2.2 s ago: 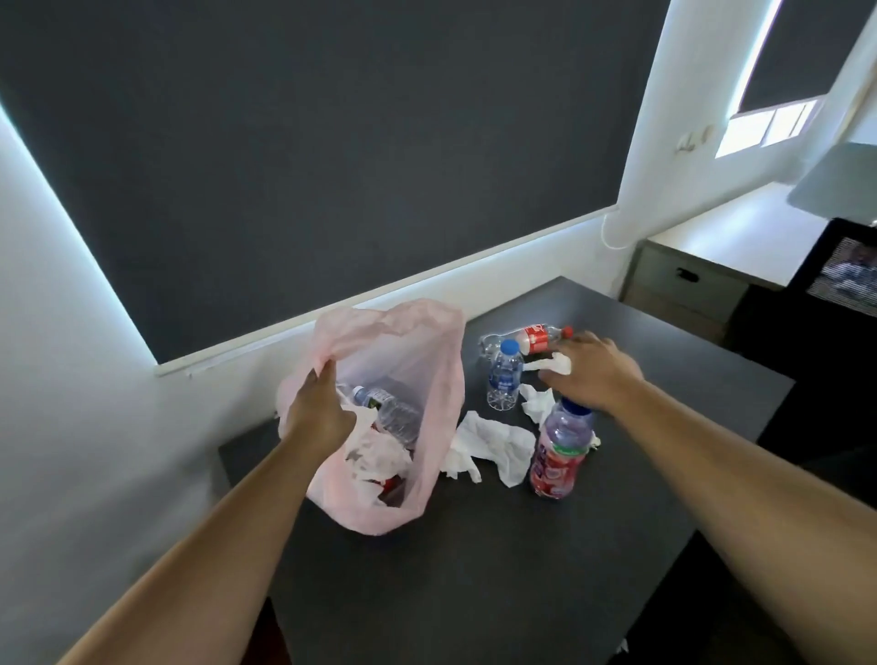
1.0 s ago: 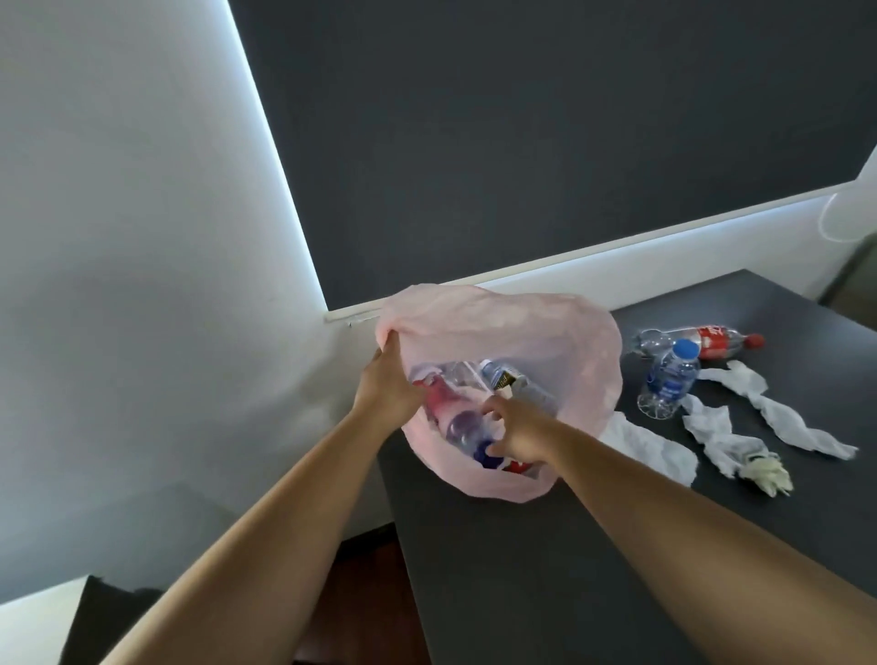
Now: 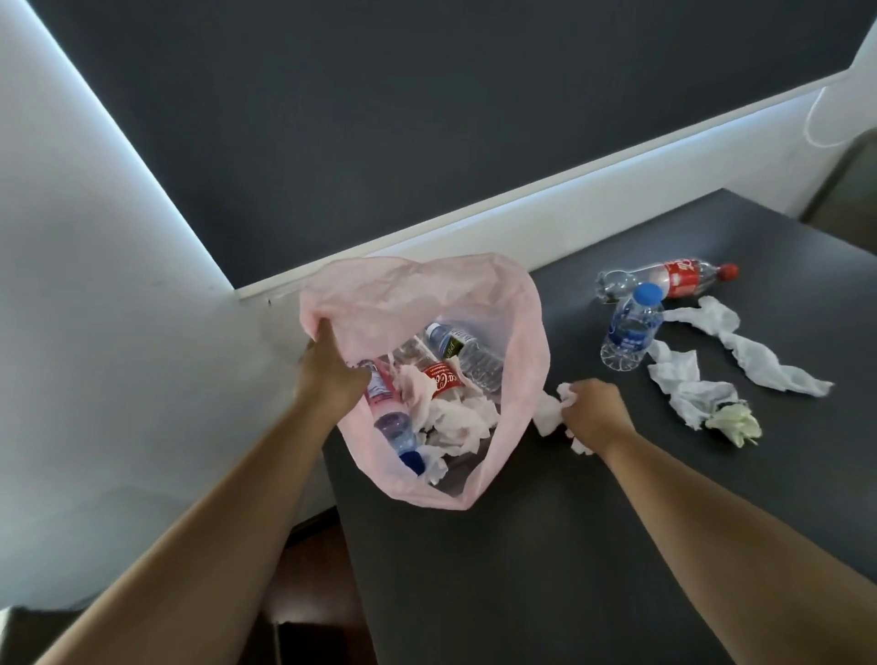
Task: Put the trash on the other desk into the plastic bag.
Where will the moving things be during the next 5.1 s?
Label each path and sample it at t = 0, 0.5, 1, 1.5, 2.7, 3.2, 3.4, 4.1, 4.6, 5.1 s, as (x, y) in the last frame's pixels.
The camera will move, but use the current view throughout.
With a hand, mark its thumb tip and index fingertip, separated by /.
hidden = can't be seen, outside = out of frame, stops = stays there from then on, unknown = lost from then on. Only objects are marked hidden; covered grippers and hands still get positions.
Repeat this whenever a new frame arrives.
pink plastic bag: (428, 373) (444, 375) (449, 370) (479, 353) (512, 369) (511, 364) (498, 369) (511, 392) (509, 390) (511, 368)
wide crumpled white tissue: (562, 414) (443, 300) (498, 398) (498, 398) (498, 398) hidden hidden hidden hidden hidden
small blue-label water bottle: (632, 329) (632, 329) (632, 329) (632, 329) (662, 230) (461, 370) (635, 424) stops
crumpled tissue with yellowish wad: (702, 398) (702, 398) (702, 398) (702, 398) (702, 398) (702, 398) (702, 398) (702, 398) (683, 360) (461, 344)
left hand: (366, 366)/(328, 319) (392, 378)/(351, 312) (362, 391)/(320, 320) (408, 378)/(371, 307) (459, 365)/(417, 290) (441, 397)/(383, 300) (426, 401)/(376, 306) (518, 387)/(495, 304) (505, 383)/(479, 302) (461, 384)/(401, 292)
right hand: (571, 409)/(565, 403) (473, 288)/(466, 299) (504, 360)/(517, 351) (609, 326)/(590, 282) (721, 151)/(700, 146) (486, 377)/(487, 356) (494, 417)/(482, 390) (666, 408)/(690, 350) (700, 367)/(699, 370) (478, 370)/(478, 353)

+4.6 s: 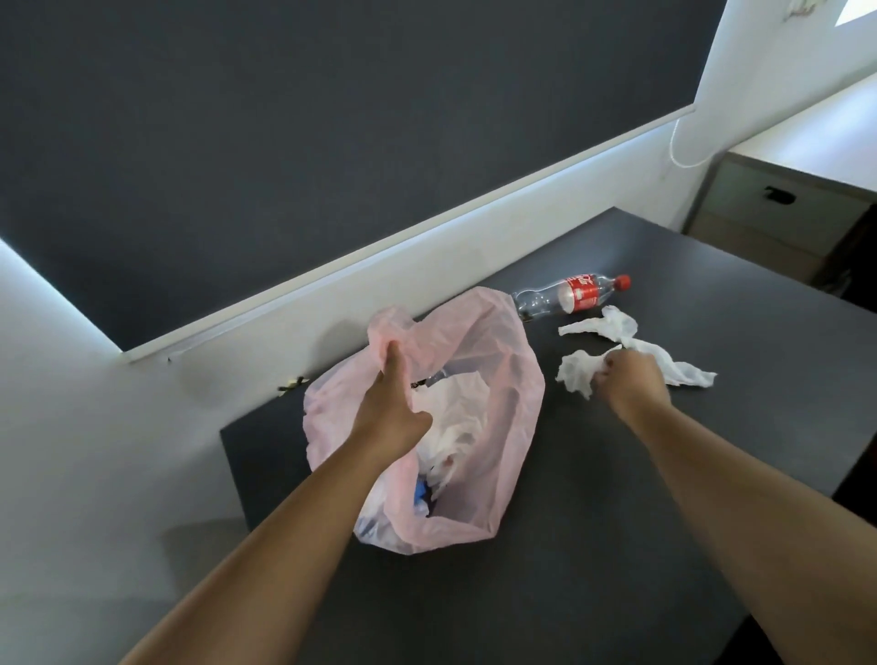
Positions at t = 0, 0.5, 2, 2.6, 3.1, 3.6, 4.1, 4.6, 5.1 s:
pink plastic bag: (436, 418) (430, 398) (575, 416) (572, 421) (572, 421) (572, 421) (594, 398) (613, 374) (612, 368)
crumpled tissue with yellowish wad: (584, 370) (336, 405) hidden hidden hidden hidden hidden hidden hidden
left hand: (422, 415)/(389, 337) (371, 425)/(299, 338) (535, 500)/(502, 374) (655, 491)/(618, 381) (737, 484)/(669, 406) (553, 518)/(487, 472) (646, 477)/(564, 429) (731, 414)/(666, 379) (686, 378)/(628, 356)
right hand: (603, 374)/(604, 377) (383, 409)/(385, 391) (752, 407)/(717, 356) outside outside (780, 370)/(731, 362) (702, 323)/(655, 285) (652, 267)/(603, 240) (621, 278)/(600, 261)

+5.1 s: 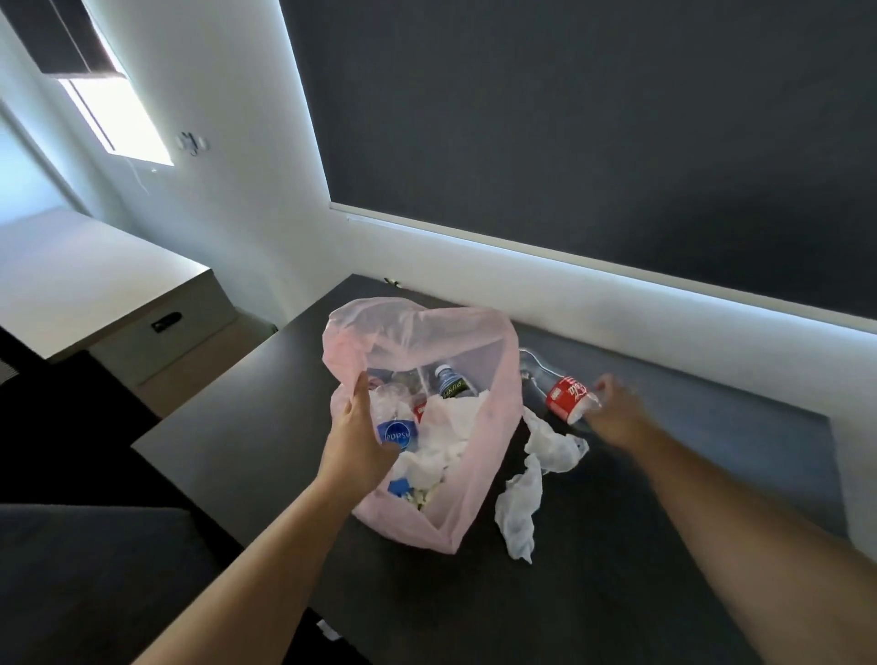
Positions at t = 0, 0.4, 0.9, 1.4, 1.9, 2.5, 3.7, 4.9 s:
pink plastic bag: (428, 414) (427, 423) (425, 414) (431, 404) (427, 413) (429, 421) (426, 408) (537, 411)
empty Coca-Cola bottle: (562, 392) (564, 386) (528, 312) (397, 394) (580, 437) stops
long twisted white tissue: (532, 477) (532, 477) (532, 477) (532, 477) (532, 477) (551, 430) hidden hidden
left hand: (397, 437)/(360, 361) (403, 444)/(370, 370) (378, 445)/(337, 352) (383, 442)/(345, 359) (390, 437)/(348, 358) (394, 439)/(359, 363) (330, 442)/(307, 366) (388, 472)/(387, 401)
right hand: (582, 415)/(595, 391) (602, 413)/(607, 405) (563, 212)/(559, 203) (436, 429)/(428, 394) (575, 399)/(569, 375) (553, 419)/(554, 423) (533, 384)/(519, 358) (575, 430)/(570, 401)

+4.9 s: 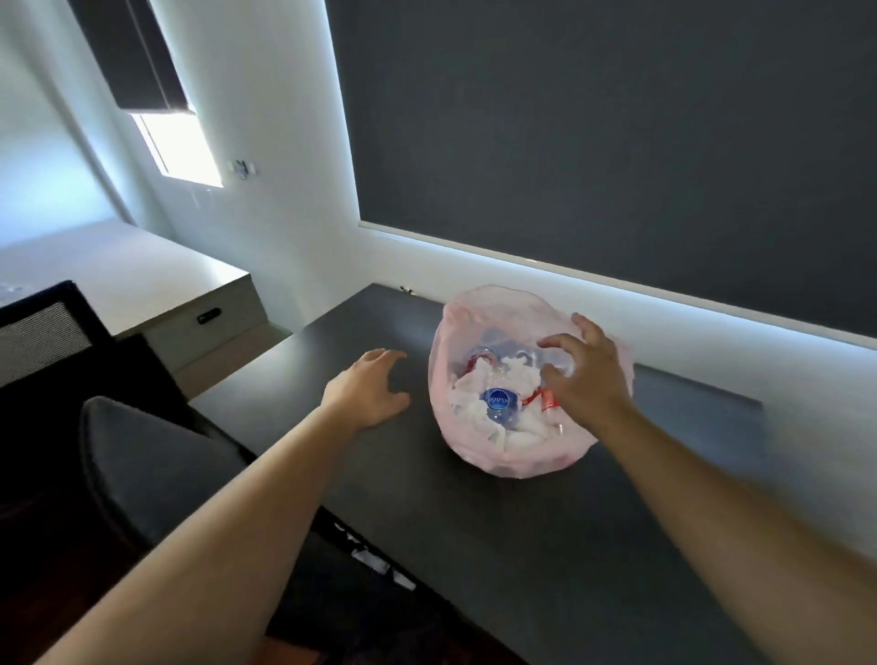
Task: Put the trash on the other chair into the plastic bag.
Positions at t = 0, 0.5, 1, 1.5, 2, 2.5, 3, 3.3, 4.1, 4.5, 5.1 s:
black mesh office chair: (206, 514) (289, 595) outside outside outside stops
large crumpled white tissue pieces: hidden hidden hidden outside outside outside outside outside (348, 414) (502, 385) hidden
white tissue strips: hidden hidden (259, 632) (259, 632) (259, 632) (310, 655) (283, 629) (280, 635) (391, 354) (521, 376) hidden
left hand: (405, 394)/(404, 349) (222, 536)/(183, 507) outside outside outside/(184, 639) outside outside outside (310, 392)/(336, 391) (486, 373)/(496, 370) (340, 427)/(351, 415)
right hand: (539, 362)/(536, 345) (308, 611)/(285, 608) outside outside (265, 643)/(264, 632) (332, 651)/(333, 652) (288, 628)/(279, 636) (289, 606)/(282, 615) (411, 351)/(406, 348) (536, 382)/(530, 372) (418, 437)/(414, 433)

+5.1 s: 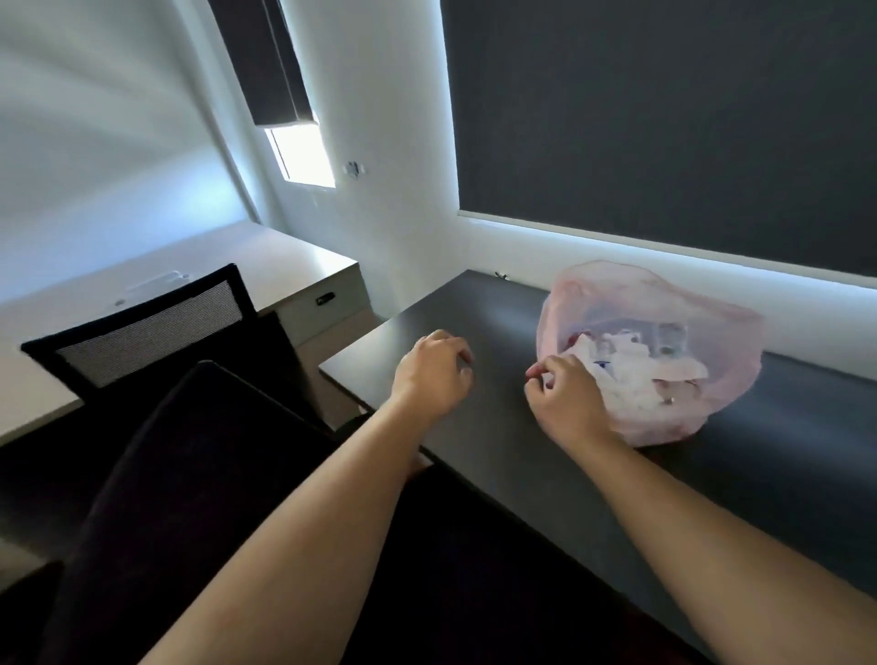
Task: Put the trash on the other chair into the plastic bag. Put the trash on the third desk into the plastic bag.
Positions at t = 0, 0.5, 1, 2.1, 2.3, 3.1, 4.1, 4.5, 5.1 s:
pink plastic bag: (647, 354) (647, 354) (647, 354) (647, 354) (647, 354) (617, 361) outside hidden hidden
black mesh office chair: (233, 535) (233, 535) (241, 565) (408, 541) (409, 541) (352, 419) hidden hidden hidden
left hand: (464, 367)/(472, 360) (6, 553)/(76, 493) (115, 520)/(168, 472) (341, 466)/(374, 454) (327, 482)/(382, 463) (577, 359)/(558, 335) (819, 197)/(866, 164) unknown
right hand: (531, 382)/(526, 380) outside/(65, 573) outside/(122, 566) (416, 555)/(417, 506) (408, 529)/(421, 504) (704, 345)/(695, 327) outside unknown

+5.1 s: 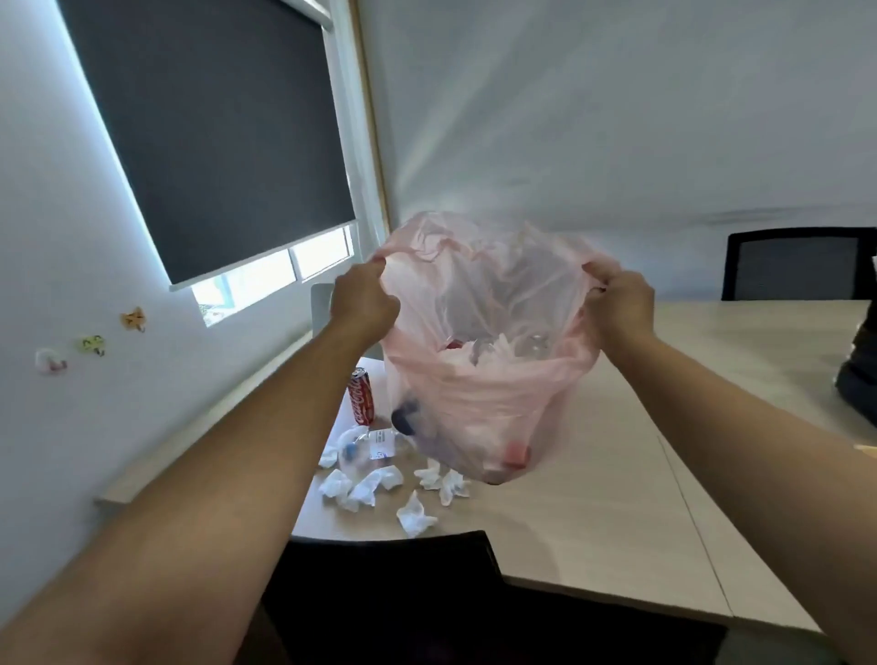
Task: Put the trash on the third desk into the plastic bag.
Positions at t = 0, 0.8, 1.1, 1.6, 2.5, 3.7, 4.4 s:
pink plastic bag: (486, 346) (589, 428) stops
small crumpled white tissues: (414, 516) (414, 516) (414, 516) (414, 516) (469, 361) hidden hidden
small twisted white tissue: (443, 481) (443, 481) (443, 481) (443, 481) (503, 340) hidden hidden
bunch of white tissues: (343, 483) (343, 483) (343, 483) (343, 483) (343, 483) (343, 483) (347, 424)
clear white-label bottle: (375, 446) (375, 446) (375, 446) (375, 446) (375, 446) (375, 446) (386, 414)
left hand: (383, 297)/(383, 257) (515, 418)/(523, 384) (499, 360)/(504, 358) (405, 508)/(400, 463) (458, 365)/(464, 357) (344, 467)/(331, 420) (345, 442)/(342, 443)
right hand: (605, 292)/(587, 264) (659, 405)/(647, 374) (583, 356)/(572, 346) (454, 477)/(426, 451) (515, 345)/(509, 346) (417, 429)/(412, 404) (408, 425)/(405, 399)

